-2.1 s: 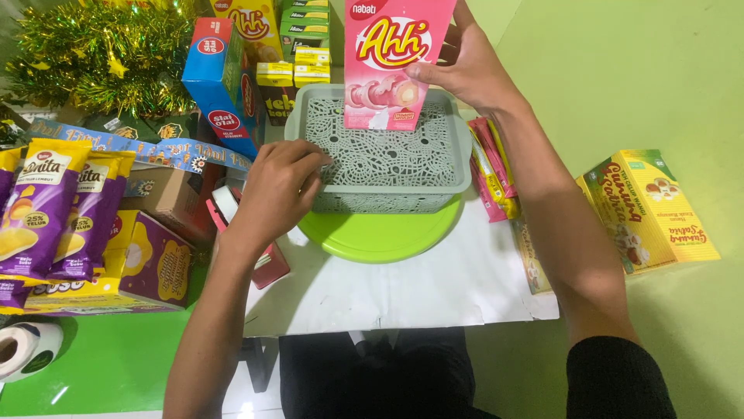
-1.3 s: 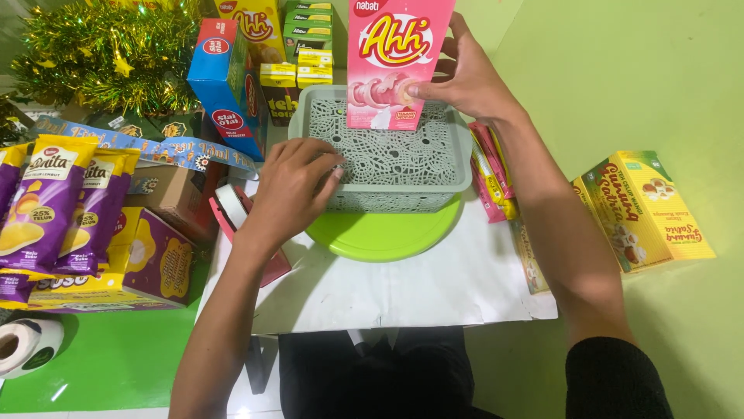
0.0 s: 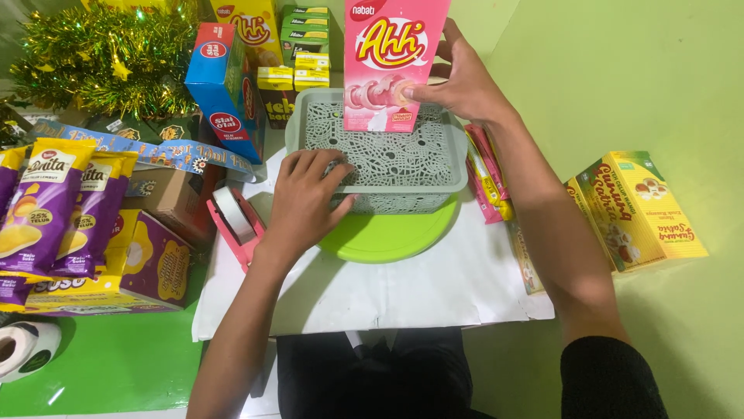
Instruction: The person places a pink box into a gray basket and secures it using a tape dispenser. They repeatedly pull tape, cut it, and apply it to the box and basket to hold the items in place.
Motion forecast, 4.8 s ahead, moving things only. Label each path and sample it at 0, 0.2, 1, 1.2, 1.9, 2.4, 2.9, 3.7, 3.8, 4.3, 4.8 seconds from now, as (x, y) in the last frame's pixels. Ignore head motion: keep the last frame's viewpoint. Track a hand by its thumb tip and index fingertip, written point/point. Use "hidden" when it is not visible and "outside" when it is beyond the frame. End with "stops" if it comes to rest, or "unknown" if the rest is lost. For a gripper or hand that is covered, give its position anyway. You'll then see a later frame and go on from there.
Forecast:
left hand: (353, 195)/(349, 173) (352, 195)/(349, 173) (382, 200)/(366, 168) (385, 200)/(367, 174) (411, 184)/(388, 152) (410, 180)/(388, 149) stops

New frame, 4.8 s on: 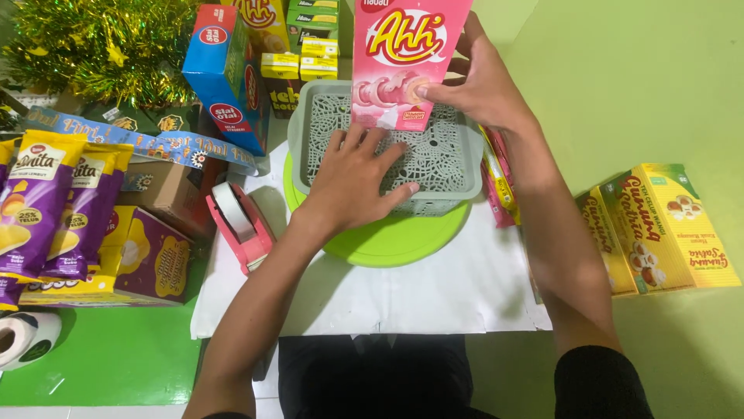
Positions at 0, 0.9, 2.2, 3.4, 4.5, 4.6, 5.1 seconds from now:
left hand: (417, 187)/(403, 149) (413, 179)/(384, 140) (406, 167)/(393, 138) (399, 168)/(384, 140) (398, 168)/(385, 142) (396, 170)/(384, 143) (382, 177)/(370, 149)
right hand: (413, 86)/(433, 26) (414, 89)/(434, 31) (413, 90)/(436, 23) (435, 151)/(416, 135) (415, 153)/(395, 142) stops

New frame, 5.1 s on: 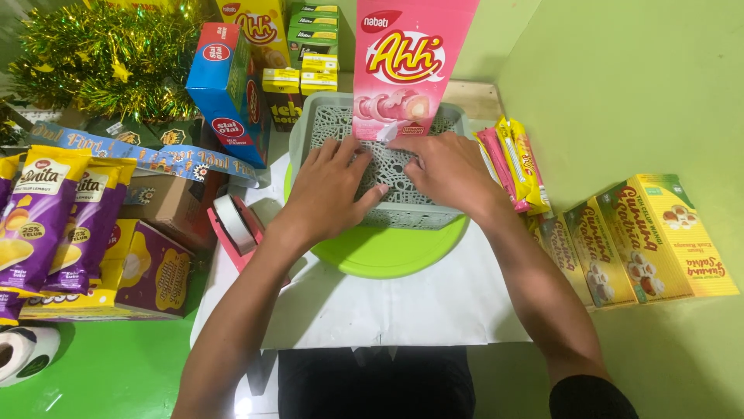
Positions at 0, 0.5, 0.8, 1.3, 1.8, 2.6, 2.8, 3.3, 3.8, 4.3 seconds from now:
left hand: (382, 187)/(369, 159) (375, 199)/(365, 170) (376, 199)/(365, 170) (376, 197)/(364, 170) (378, 205)/(365, 172) (370, 202)/(364, 169) (369, 197)/(365, 169) (390, 221)/(385, 197) (350, 184)/(354, 181) (368, 232)/(366, 210)
right hand: (415, 162)/(392, 150) (410, 162)/(387, 149) (409, 161)/(386, 150) (413, 161)/(390, 148) (427, 168)/(409, 146) (442, 211)/(445, 192) (434, 223)/(439, 199) (391, 266)/(396, 224) (439, 248)/(450, 217) (394, 272)/(407, 235)

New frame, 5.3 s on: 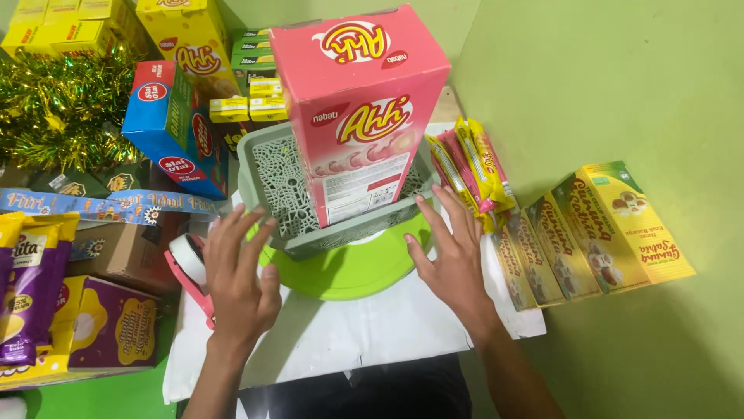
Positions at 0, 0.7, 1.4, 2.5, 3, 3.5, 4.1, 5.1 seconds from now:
gray perforated plastic basket: (339, 184) (335, 179) (336, 181) (314, 182) (328, 182) (334, 185) stops
left hand: (269, 262)/(275, 222) (282, 238)/(268, 210) (290, 247)/(279, 222) (371, 285)/(371, 259) (273, 252)/(268, 229) (299, 261)/(294, 228) (364, 276)/(360, 244) (354, 261)/(345, 230)
right hand: (409, 235)/(417, 201) (395, 254)/(400, 221) (403, 240)/(409, 211) (421, 246)/(412, 219) (386, 266)/(381, 242) (437, 208)/(429, 175) (403, 224)/(404, 188) (375, 259)/(377, 223)

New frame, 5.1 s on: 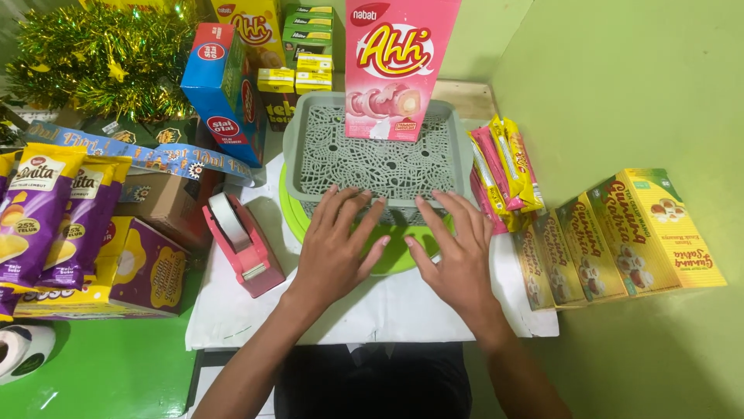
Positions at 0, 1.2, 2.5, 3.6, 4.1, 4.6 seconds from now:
left hand: (389, 235)/(385, 203) (394, 238)/(394, 206) (382, 226)/(378, 199) (378, 208)/(375, 180) (388, 180)/(386, 157) (389, 179)/(388, 152)
right hand: (408, 237)/(417, 201) (416, 231)/(424, 198) (436, 207)/(447, 171) unknown

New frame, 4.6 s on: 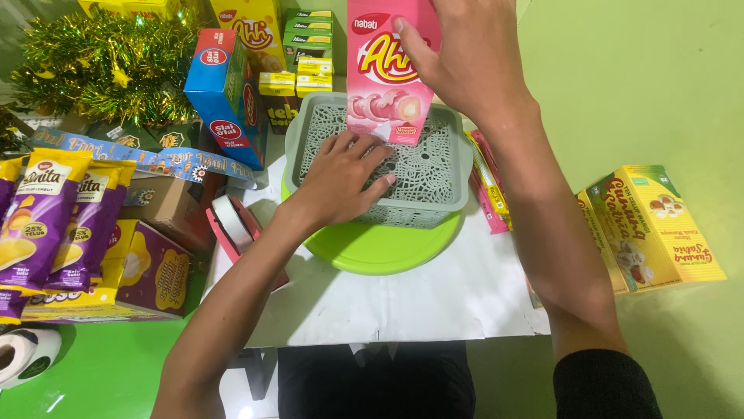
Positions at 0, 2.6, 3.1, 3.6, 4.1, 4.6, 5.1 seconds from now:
left hand: (391, 177)/(390, 151) (380, 159)/(377, 147) (383, 158)/(375, 146) (385, 158)/(380, 147) (388, 157)/(381, 144) (376, 162)/(372, 143) (372, 220)/(370, 186)

